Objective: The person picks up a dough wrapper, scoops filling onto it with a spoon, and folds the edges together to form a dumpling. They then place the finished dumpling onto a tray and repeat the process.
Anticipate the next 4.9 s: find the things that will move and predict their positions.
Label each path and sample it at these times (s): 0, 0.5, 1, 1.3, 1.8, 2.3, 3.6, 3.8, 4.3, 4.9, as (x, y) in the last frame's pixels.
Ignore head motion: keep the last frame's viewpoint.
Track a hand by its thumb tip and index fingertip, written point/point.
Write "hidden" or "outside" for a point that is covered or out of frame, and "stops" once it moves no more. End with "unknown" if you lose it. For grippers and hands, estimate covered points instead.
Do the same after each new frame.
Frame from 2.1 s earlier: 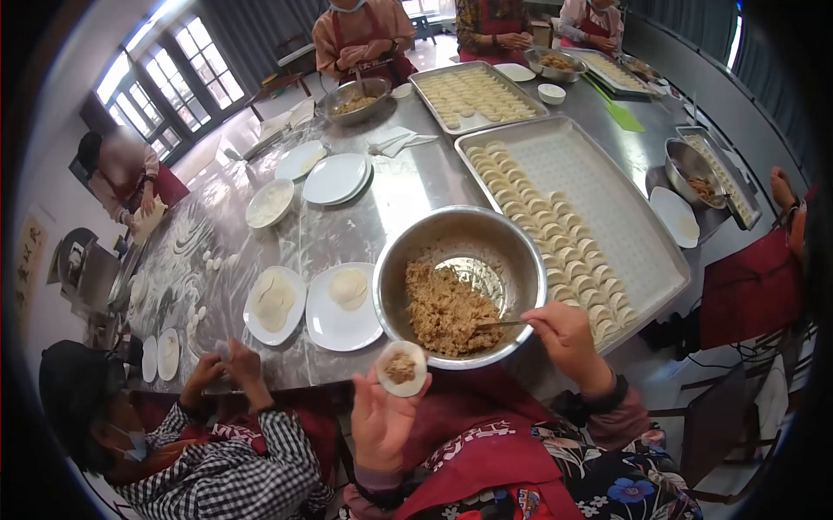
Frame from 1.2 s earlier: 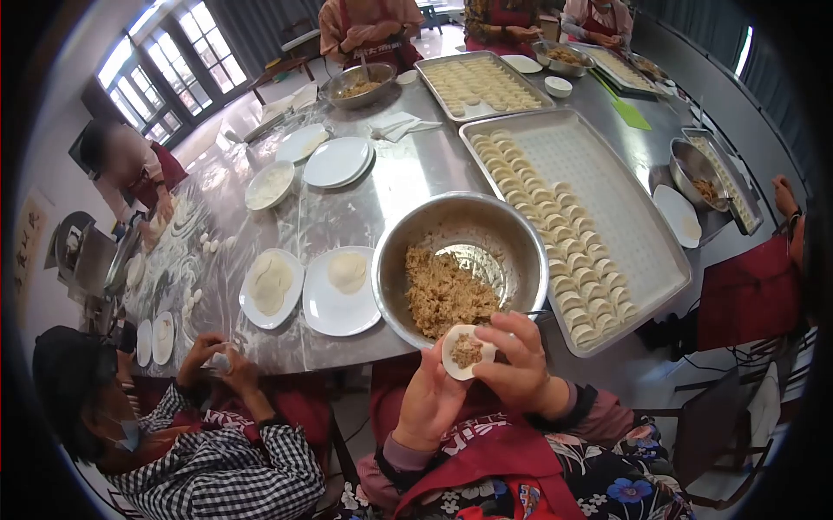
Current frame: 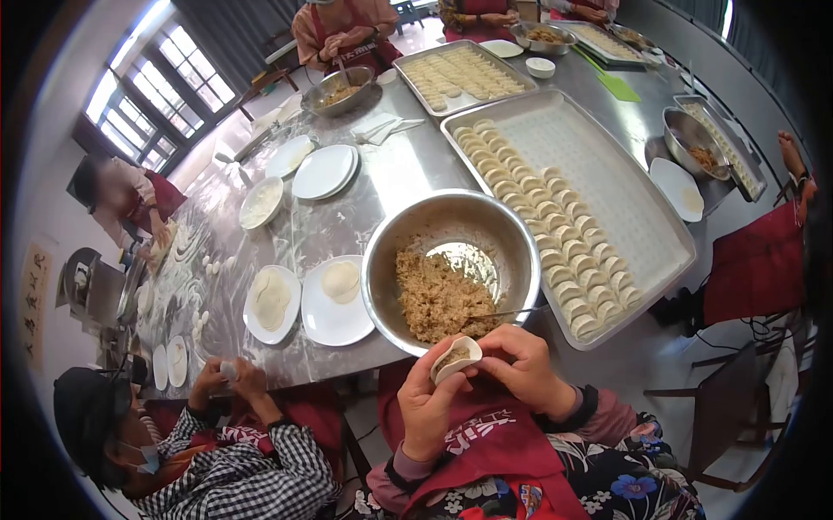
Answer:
left hand: (459, 375)/(446, 340) (462, 372)/(451, 340) (462, 372)/(458, 345) (463, 375)/(456, 347) (468, 374)/(471, 351) (468, 371)/(463, 341) (472, 373)/(447, 333) (452, 367)/(433, 332) (454, 368)/(446, 338) (462, 364)/(462, 335)
right hand: (479, 360)/(478, 345) (474, 364)/(475, 353) (476, 361)/(476, 352) (476, 360)/(475, 350) (481, 365)/(487, 358) (488, 366)/(491, 359) (478, 364)/(480, 356) (465, 354)/(469, 348) (462, 357)/(461, 343) (469, 356)/(471, 347)

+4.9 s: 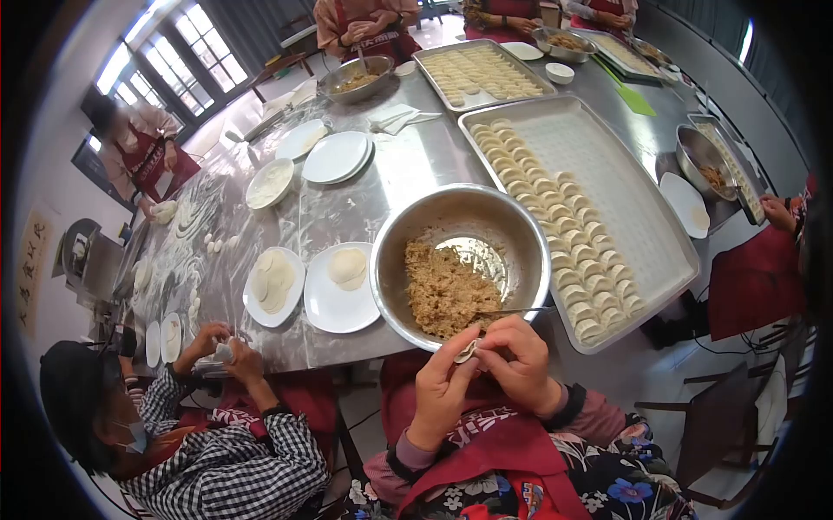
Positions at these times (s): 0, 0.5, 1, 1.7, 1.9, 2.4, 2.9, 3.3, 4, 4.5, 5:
filled dumpling wrapper: (467, 351) (470, 353) (467, 354) (467, 358) (473, 358) (476, 366) (480, 374) (489, 373) (496, 348) (505, 349) (517, 351)
left hand: (472, 358)/(474, 328) (466, 354)/(459, 321) (469, 363)/(469, 331) (467, 365)/(463, 333) (471, 365)/(466, 331) (476, 364)/(461, 325) (478, 368)/(471, 334) (487, 367)/(488, 346) (507, 361)/(495, 327) (489, 355)/(502, 328) (482, 348)/(511, 322)
right hand: (479, 350)/(483, 340) (480, 354)/(484, 347) (474, 358)/(478, 346) (471, 356)/(474, 350) (473, 363)/(476, 345) (477, 361)/(471, 352) (478, 371)/(467, 358) (485, 367)/(475, 362) (505, 346)/(503, 333) (514, 343)/(508, 328) (528, 340)/(518, 326)

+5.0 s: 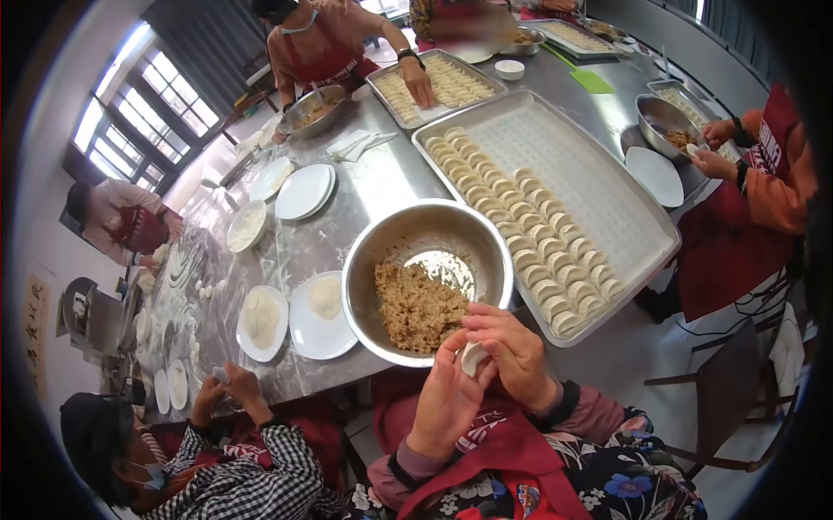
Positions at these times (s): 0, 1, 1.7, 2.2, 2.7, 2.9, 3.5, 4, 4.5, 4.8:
filled dumpling wrapper: (474, 357) (458, 367) hidden hidden hidden (483, 395) (476, 400) (469, 380) (467, 360) (465, 362)
left hand: (434, 359)/(467, 329) (425, 355)/(463, 337) (440, 357)/(482, 355) (461, 365)/(497, 360) (468, 370)/(505, 363) (457, 377)/(496, 363) (426, 392)/(476, 371) (418, 373)/(467, 350) (410, 344)/(460, 325) (409, 347)/(459, 329)
right hand: (483, 345)/(472, 333) (463, 363)/(449, 346) (467, 392)/(461, 389) (481, 405)/(477, 399) (494, 396)/(490, 394) (494, 391)/(484, 387) (483, 396)/(471, 378) (476, 380)/(465, 345) (467, 370)/(458, 341) (462, 371)/(451, 337)

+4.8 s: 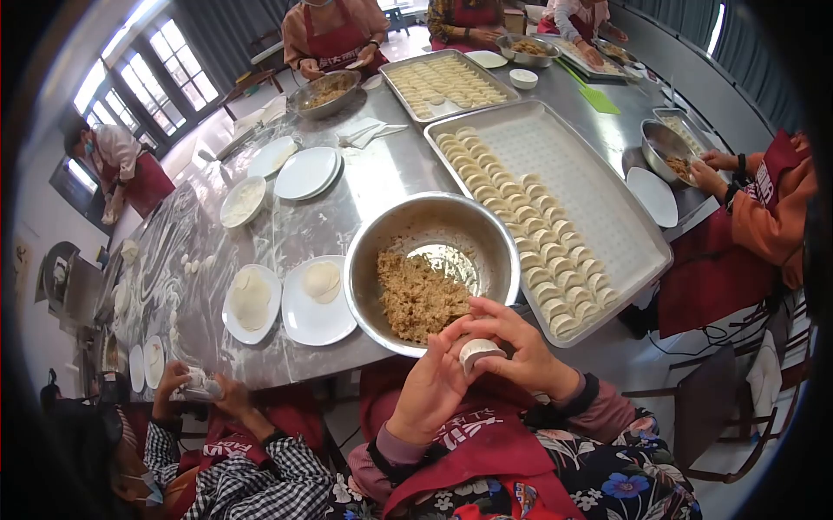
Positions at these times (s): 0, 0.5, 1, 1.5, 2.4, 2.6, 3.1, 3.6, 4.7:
filled dumpling wrapper: (479, 352) (514, 361) (585, 289) (535, 159) (521, 164) (521, 164) stops
round dough wrapper: (321, 279) (321, 279) (321, 279) (321, 279) (321, 279) (321, 279) (321, 279) (321, 279) (334, 324)
left hand: (429, 334)/(475, 319) (464, 336)/(503, 326) (400, 363)/(434, 338) (317, 367)/(330, 355) (337, 345)/(348, 338) (337, 346)/(348, 340) (335, 347)/(344, 341) (314, 344)/(316, 337) (329, 326)/(324, 316)
right hand: (478, 361)/(469, 326) (509, 367)/(499, 349) (580, 291)/(570, 283) (531, 160)/(530, 153) (517, 168)/(514, 165) (520, 168)/(518, 161) (527, 169)/(526, 168) (536, 163)/(535, 157) (574, 314)/(568, 301)

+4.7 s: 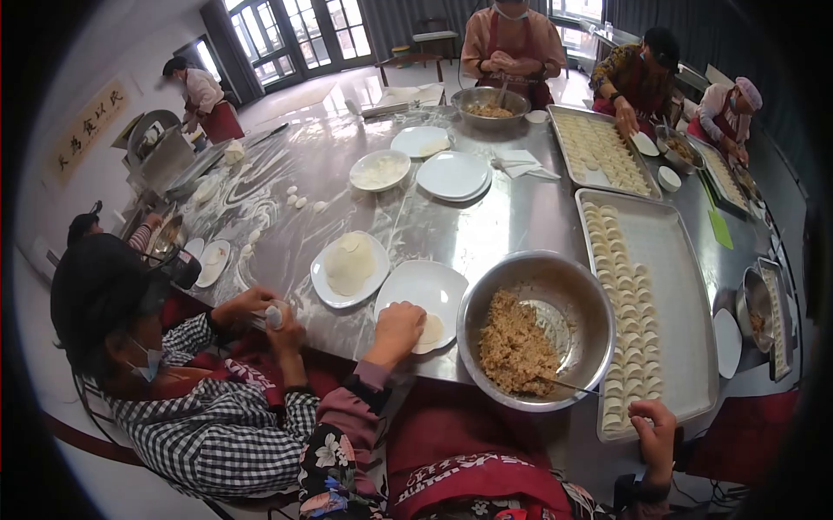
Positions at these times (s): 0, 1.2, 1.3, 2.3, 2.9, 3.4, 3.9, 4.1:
flat metal filling spoon: (570, 386) (570, 386) (570, 386) (575, 388) (565, 379) (578, 368) (568, 363) (575, 361)
round dough wrapper: (426, 330) (425, 330) (424, 328) (391, 327) (422, 359) (433, 364) (446, 365) (436, 364)
left hand: (421, 330)/(421, 319) (426, 320)/(427, 315) (423, 318)/(425, 312) (391, 342)/(384, 321) (417, 360)/(417, 345) (418, 364)/(425, 349) (410, 363)/(439, 347) (395, 363)/(427, 345)
right hand: (634, 421)/(636, 409) (605, 448)/(607, 434) (600, 451)/(603, 437) (597, 405)/(608, 384) (583, 384)/(581, 379) (589, 369)/(586, 363) (580, 360)/(575, 357) (601, 359)/(595, 357)

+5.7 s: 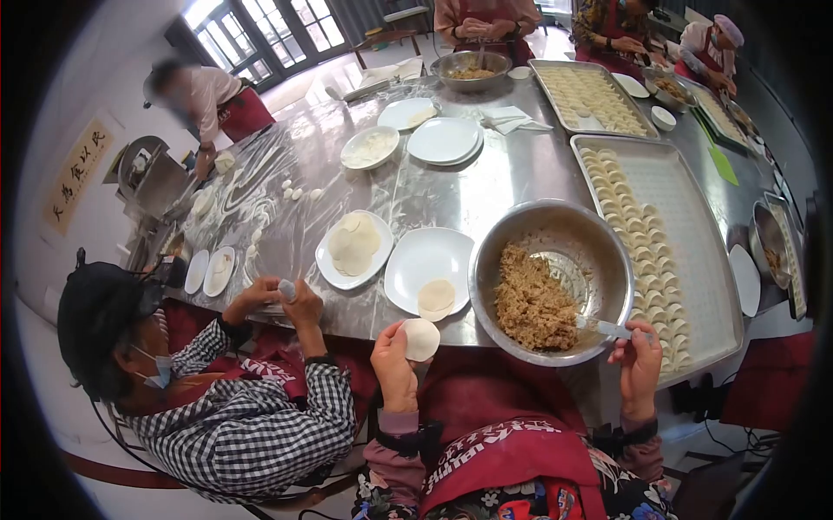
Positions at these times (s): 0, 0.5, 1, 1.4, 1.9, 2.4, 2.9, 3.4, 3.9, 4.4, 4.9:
flat metal filling spoon: (608, 329) (614, 326) (600, 325) (602, 323) (577, 333) (543, 365) (544, 344) (589, 323) (589, 312) (590, 306) (585, 314)
round dough wrapper: (416, 339) (421, 289) (419, 301) (449, 330) (525, 330) (518, 335) (512, 338) (439, 320) (429, 330) (442, 335) (479, 337)
left hand: (401, 328)/(406, 323) (372, 297)/(410, 276) (385, 308)/(409, 289) (440, 329)/(445, 310) (472, 319)/(519, 305) (466, 325)/(517, 311) (460, 333)/(505, 310) (390, 324)/(432, 302) (391, 331)/(421, 314) (406, 334)/(433, 316) (442, 333)/(470, 315)
right hand: (639, 329)/(632, 324) (638, 323)/(629, 319) (634, 326)/(626, 320) (635, 326)/(625, 319) (618, 344)/(607, 332) (559, 406)/(549, 391) (600, 347)/(586, 338) (630, 331)/(618, 323) (608, 323)/(601, 315) (617, 301)/(607, 299) (624, 315)/(612, 310)

